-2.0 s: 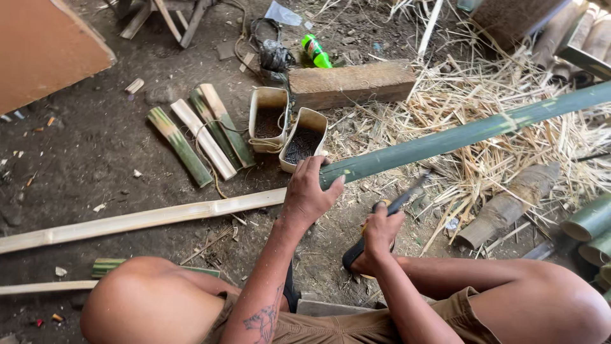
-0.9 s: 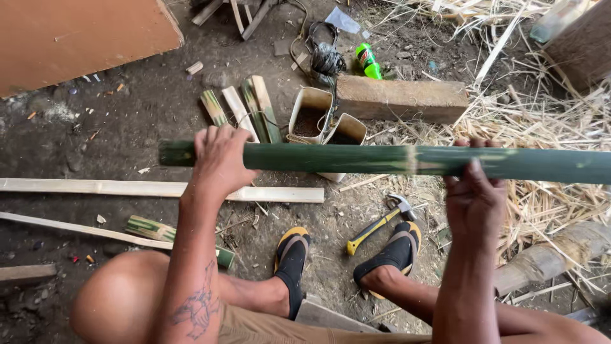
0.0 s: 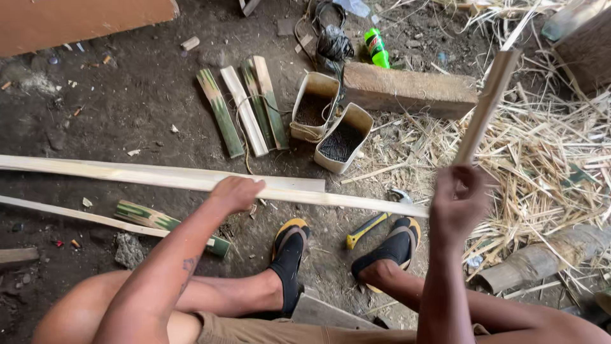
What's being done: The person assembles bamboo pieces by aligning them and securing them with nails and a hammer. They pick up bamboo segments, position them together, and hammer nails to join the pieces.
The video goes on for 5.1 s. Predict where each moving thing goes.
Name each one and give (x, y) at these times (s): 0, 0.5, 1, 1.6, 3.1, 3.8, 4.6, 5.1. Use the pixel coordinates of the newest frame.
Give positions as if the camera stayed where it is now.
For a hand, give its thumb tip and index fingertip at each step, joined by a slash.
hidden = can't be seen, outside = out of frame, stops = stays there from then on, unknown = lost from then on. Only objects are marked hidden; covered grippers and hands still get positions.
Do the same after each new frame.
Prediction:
long bamboo slat with short wooden end post: (215, 185) (179, 179) (168, 191) (135, 172) (80, 195) (86, 189) (77, 192) (155, 190)
long green bamboo slat with yellow node patches: (162, 172) (162, 172) (153, 172) (187, 160) (130, 142) (139, 139) (133, 147) (174, 155)
left hand: (246, 197)/(256, 188) (213, 195)/(213, 179) (284, 181)/(289, 173) (319, 176)/(323, 172) (354, 154)/(345, 160) (358, 153)/(353, 156) (355, 152)/(349, 157) (322, 164)/(327, 168)
right hand: (443, 171)/(452, 169) (371, 179)/(379, 185) (339, 197)/(347, 191) (415, 173)/(401, 163) (421, 174)/(406, 164) (433, 175)/(416, 161) (426, 173)/(414, 163) (377, 204)/(394, 160)

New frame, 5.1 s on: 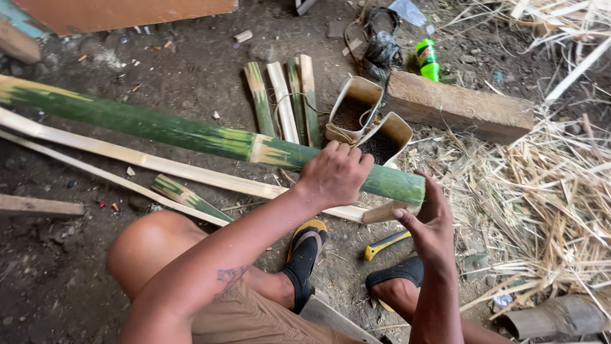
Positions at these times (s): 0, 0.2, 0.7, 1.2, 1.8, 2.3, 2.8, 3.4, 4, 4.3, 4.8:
claw hammer with yellow and black handle: (391, 241) (391, 241) (391, 241) (391, 241) (391, 241) (391, 241) (391, 241) (391, 241) (391, 241) (423, 230) (464, 219)
long green bamboo slat with yellow node patches: (210, 140) (220, 144) (241, 157) (244, 162) (244, 158) (251, 151) (255, 150) (264, 141) stops
small metal nail: hidden hidden hidden hidden hidden hidden hidden hidden (436, 160) (435, 171) (440, 175)
left hand: (345, 168)/(350, 172) (357, 189)/(357, 173) (417, 228)/(408, 194) (415, 227)/(407, 197) (417, 220)/(413, 191) (438, 201)/(411, 183) (436, 185)/(417, 185) (432, 168)/(424, 162) (435, 162)/(437, 153) (433, 170)/(435, 163) (438, 178)/(440, 173)
right hand: (395, 213)/(418, 173) (405, 211)/(413, 177) (412, 195)/(417, 172) (376, 146)/(375, 148) (382, 157)/(380, 155) (378, 156)/(378, 161) (381, 163)/(379, 162) (389, 137)/(388, 142) (453, 153)/(446, 157) (396, 221)/(421, 233) (446, 226)/(442, 232)

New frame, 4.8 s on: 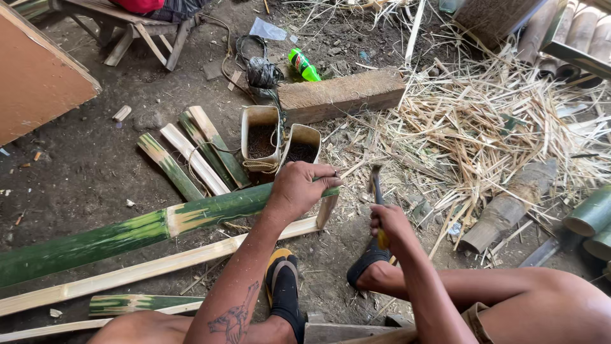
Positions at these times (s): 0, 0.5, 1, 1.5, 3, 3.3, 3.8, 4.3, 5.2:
claw hammer with yellow and black handle: (379, 199) (394, 203) (377, 199) (353, 170) (363, 182) (400, 220) (388, 235) (389, 232) (438, 211)
left hand: (338, 180)/(339, 174) (344, 185)/(344, 175) (337, 185)/(336, 184) (336, 204)/(325, 183) (339, 204)/(326, 188) (338, 205)/(326, 188) (338, 207)/(332, 178) (337, 209)/(333, 188) (337, 207)/(327, 188)
right hand: (372, 209)/(371, 215) (417, 249)/(423, 248) (410, 247)/(419, 253) (334, 206)/(340, 184) (364, 208)/(363, 214) (424, 257)/(431, 261) (421, 244)/(430, 248) (424, 243)/(429, 247) (460, 246)/(450, 261)

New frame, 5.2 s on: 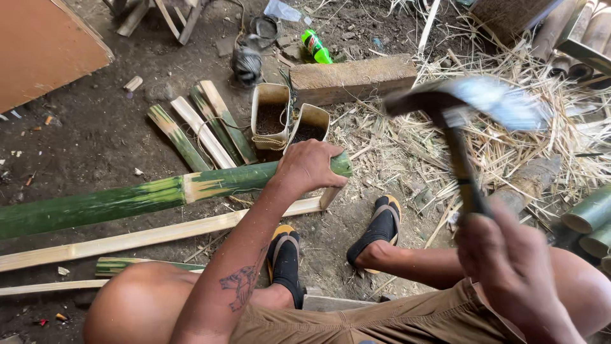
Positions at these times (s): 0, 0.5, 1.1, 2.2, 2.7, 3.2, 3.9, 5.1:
claw hammer with yellow and black handle: (460, 162) (486, 162) (398, 184) (357, 145) (324, 108) (324, 108) (367, 177) (398, 157)
small metal nail: hidden hidden hidden hidden hidden (310, 127) (339, 143) (351, 145)
left hand: (345, 182)/(336, 164) (344, 183)/(338, 158) (344, 180)/(341, 157) (341, 155)/(328, 174) (336, 156)/(329, 167) (326, 136)/(323, 130) (337, 146)/(335, 137) (348, 148)/(349, 145)
right hand: (467, 217)/(456, 232) (467, 227)/(450, 233) (419, 222)/(426, 228) (357, 186)/(365, 176) (304, 137)/(304, 141) (311, 115)/(310, 119) (379, 196)/(382, 184) (420, 199)/(426, 207)

